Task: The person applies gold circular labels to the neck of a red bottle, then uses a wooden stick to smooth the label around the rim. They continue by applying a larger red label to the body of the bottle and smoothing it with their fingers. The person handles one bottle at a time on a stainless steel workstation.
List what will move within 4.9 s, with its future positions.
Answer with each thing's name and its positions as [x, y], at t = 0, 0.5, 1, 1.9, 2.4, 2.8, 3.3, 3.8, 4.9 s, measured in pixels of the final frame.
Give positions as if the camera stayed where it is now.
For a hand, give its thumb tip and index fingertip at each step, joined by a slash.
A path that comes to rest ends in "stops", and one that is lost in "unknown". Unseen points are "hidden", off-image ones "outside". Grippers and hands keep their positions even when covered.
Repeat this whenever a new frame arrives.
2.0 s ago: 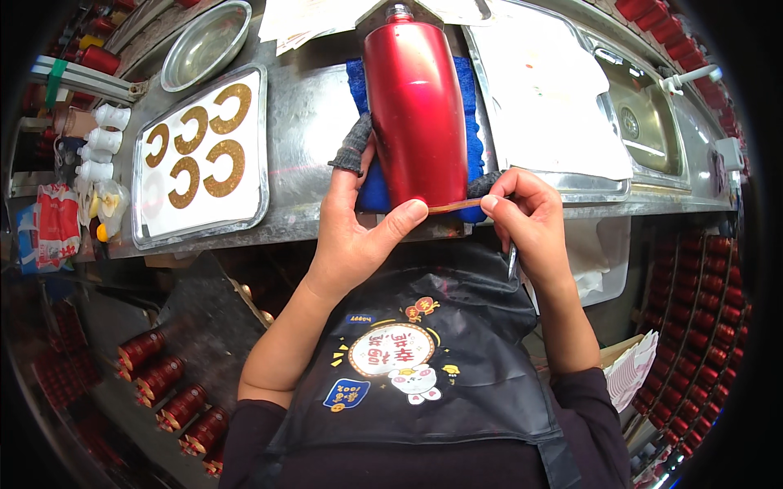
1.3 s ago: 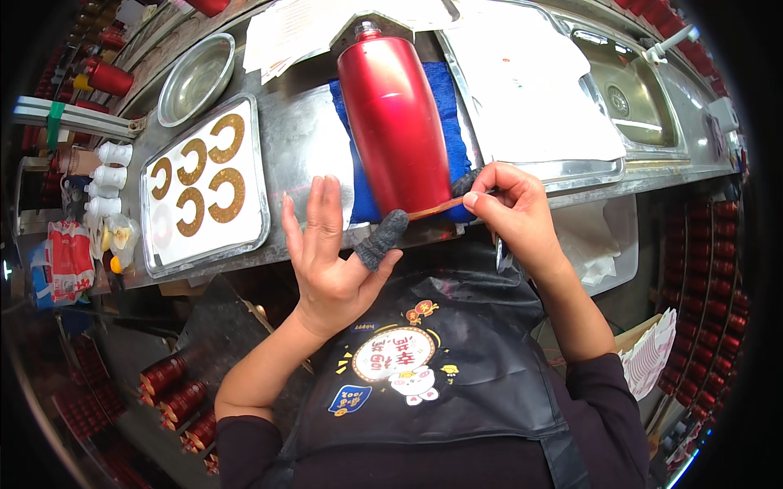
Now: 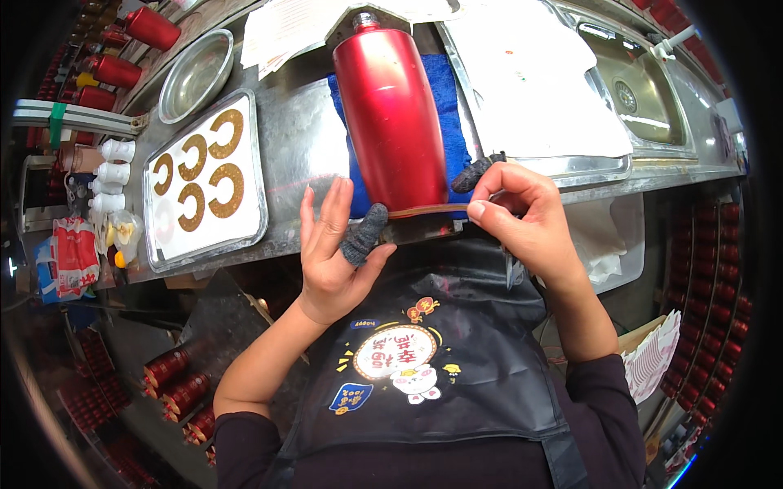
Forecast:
thin gold decal strip: [426, 210] [438, 204] [410, 211] [431, 208] [449, 200] [418, 209] [433, 207] [447, 201] [442, 204]
small dark blue squeegee: [513, 268] [506, 255] [497, 252] [517, 259] [504, 252] [500, 261] [515, 262] [510, 254] [515, 261]
left hand: [384, 247]/[377, 210] [385, 236]/[399, 208] [409, 227]/[409, 217] [387, 244]/[388, 213] [397, 229]/[422, 201] [402, 225]/[381, 171] [386, 242]/[393, 212] [393, 227]/[414, 205] [397, 235]/[414, 212]
right hand: [470, 209]/[481, 212] [465, 198]/[474, 203] [457, 194]/[464, 199] [476, 205]/[485, 205] [463, 198]/[473, 201] [456, 210]/[464, 206] [476, 202]/[482, 203] stops

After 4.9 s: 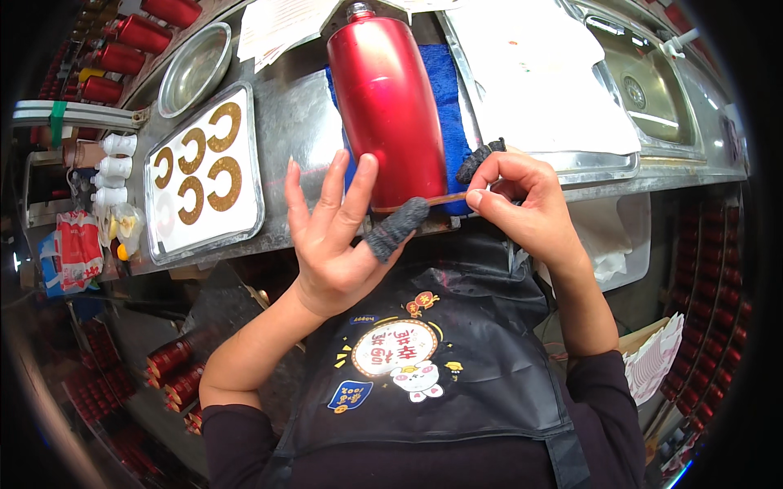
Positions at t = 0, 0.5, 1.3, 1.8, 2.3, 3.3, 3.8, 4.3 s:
thin gold decal strip: [440, 199] [417, 206] [433, 201] [420, 209] [412, 206] [433, 202] [405, 209] [413, 210]
small dark blue squeegee: [515, 260] [507, 265] [503, 253] [512, 269] [504, 258] [503, 258] [489, 273] [488, 266]
left hand: [395, 230]/[412, 207] [398, 231]/[367, 175] [411, 206]/[416, 161] [385, 242]/[372, 208] [410, 223]/[431, 200] [395, 230]/[407, 205] [391, 220]/[362, 169] [377, 237]/[379, 209]
right hand: [470, 200]/[477, 201] [461, 208]/[472, 208] [458, 200]/[465, 201] [467, 205]/[477, 206] [459, 204]/[467, 204] [460, 199]/[466, 202] [446, 209]/[449, 209] [446, 200]/[457, 205]

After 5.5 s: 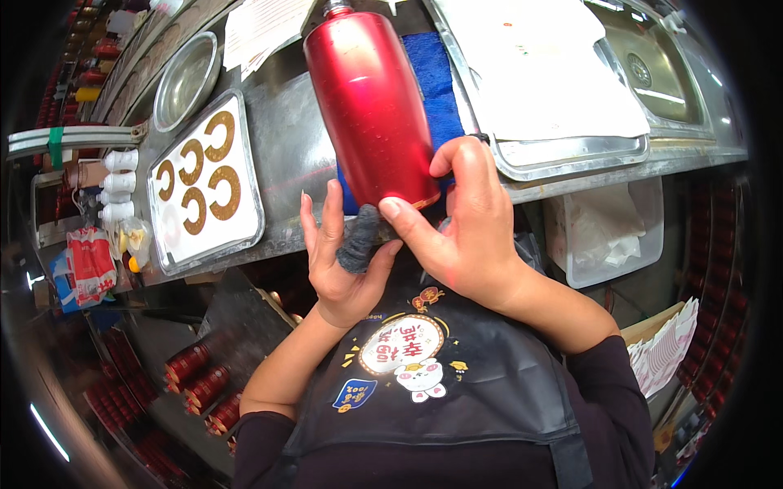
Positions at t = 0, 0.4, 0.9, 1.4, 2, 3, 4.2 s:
thin gold decal strip: [422, 203] [398, 212] [396, 212] [404, 210] [403, 210] hidden [413, 199]
small dark blue squeegee: [445, 227] [452, 262] [441, 269] [444, 271] [439, 270] hidden [460, 290]
left hand: [394, 243]/[373, 212] [390, 246]/[377, 214] [385, 239]/[374, 207] [382, 239]/[375, 209] [376, 238]/[377, 209] [366, 236]/[385, 208] [418, 188]/[384, 119]
right hand: [395, 199]/[437, 162] [415, 204]/[439, 170] [405, 211]/[434, 167] [424, 196]/[435, 168] [417, 198]/[435, 168] [421, 194]/[429, 171] [449, 232]/[441, 204]

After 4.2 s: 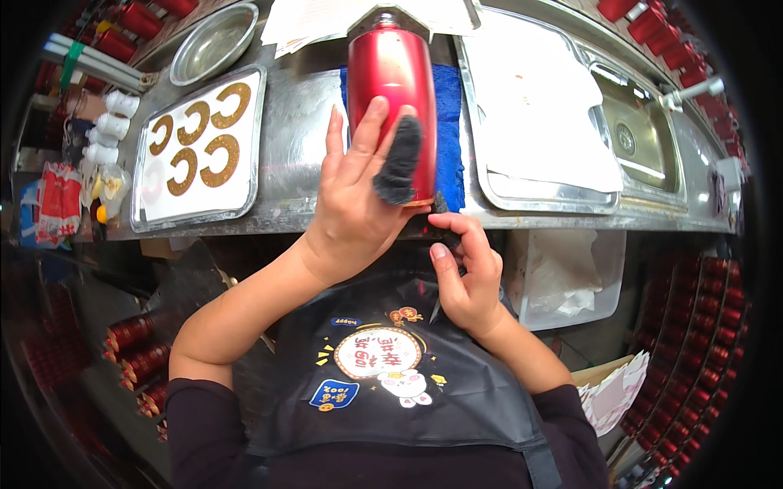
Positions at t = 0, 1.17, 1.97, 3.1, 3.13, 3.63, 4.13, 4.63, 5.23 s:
red bottle: [391, 104] [400, 113] [392, 124] [405, 117] [405, 117] [405, 117] [408, 117] [409, 118] [402, 110]
thin gold decal strip: [418, 203] [404, 209] [398, 218] [407, 209] stops
large gold-lettered label decal: hidden [577, 127] [559, 132] [569, 120] [563, 118] [394, 104] stops
small dark blue squeegee: [439, 300] [464, 222] [602, 209] [687, 130] [686, 117] [514, 71] [478, 189] [492, 202] [503, 195]
left hand: [419, 198]/[416, 125] [394, 216]/[357, 135] [402, 221]/[351, 133] [336, 191]/[335, 110] [286, 157]/[315, 101] [383, 156]/[366, 108] [406, 174]/[408, 104] [403, 185]/[395, 95] [394, 150]/[374, 61]
right hand: [438, 244]/[436, 216] [448, 213]/[448, 197] [602, 168]/[609, 161] [624, 123]/[636, 113] [618, 123]/[634, 111] [414, 51]/[421, 43] [438, 183]/[422, 107] [444, 183]/[451, 90] [455, 172]/[473, 73]

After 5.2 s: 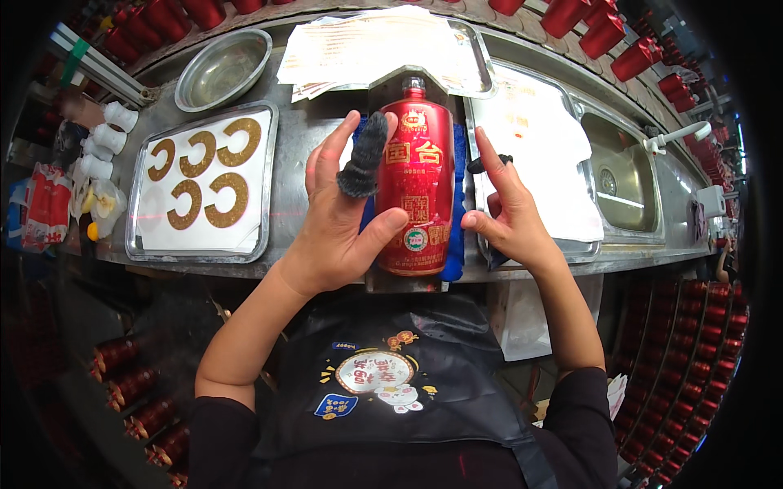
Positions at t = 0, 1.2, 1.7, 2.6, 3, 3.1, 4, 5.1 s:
small dark blue squeegee: [494, 254] [470, 225] [475, 240] [482, 267] [481, 262] [484, 254] [478, 255] [485, 272]
left hand: [405, 219]/[394, 132] [386, 232]/[362, 155] [377, 228]/[346, 154] [418, 248]/[416, 164] [420, 250]/[412, 165] [422, 247]/[417, 164] [417, 250]/[410, 160] [399, 256]/[396, 155]
right hand: [453, 234]/[475, 136] [422, 240]/[422, 160] [427, 231]/[437, 148] [432, 234]/[435, 144] [435, 219]/[435, 139] [431, 198]/[429, 130] [425, 212]/[428, 128] [435, 252]/[440, 157]

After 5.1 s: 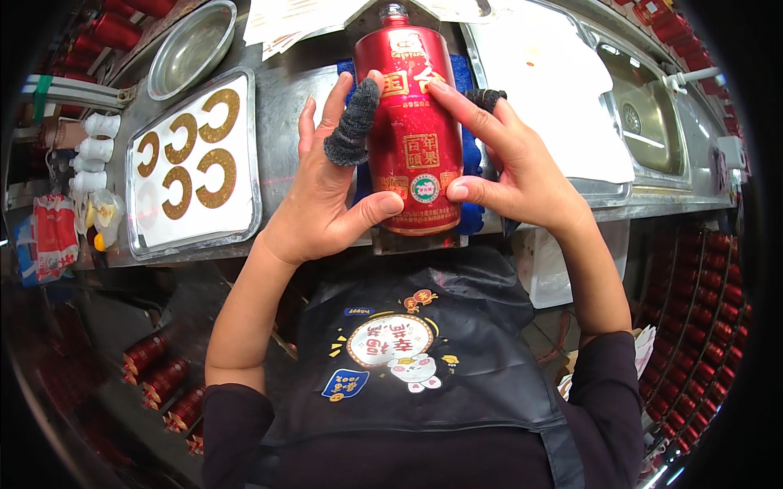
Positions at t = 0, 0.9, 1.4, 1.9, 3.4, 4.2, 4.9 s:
small dark blue squeegee: [509, 224] [509, 223] [513, 215] [512, 204] [515, 216] [504, 224] hidden
left hand: [405, 212]/[385, 94] [410, 206]/[391, 93] [412, 210]/[386, 93] [413, 209]/[387, 92] [414, 208]/[383, 94] [413, 216]/[393, 104] [404, 208]/[380, 110]
right hand: [447, 203]/[441, 91] [441, 209]/[433, 89] [455, 183]/[445, 85] [456, 187]/[446, 81] [452, 173]/[449, 69] [437, 190]/[426, 83] [433, 196]/[419, 89]

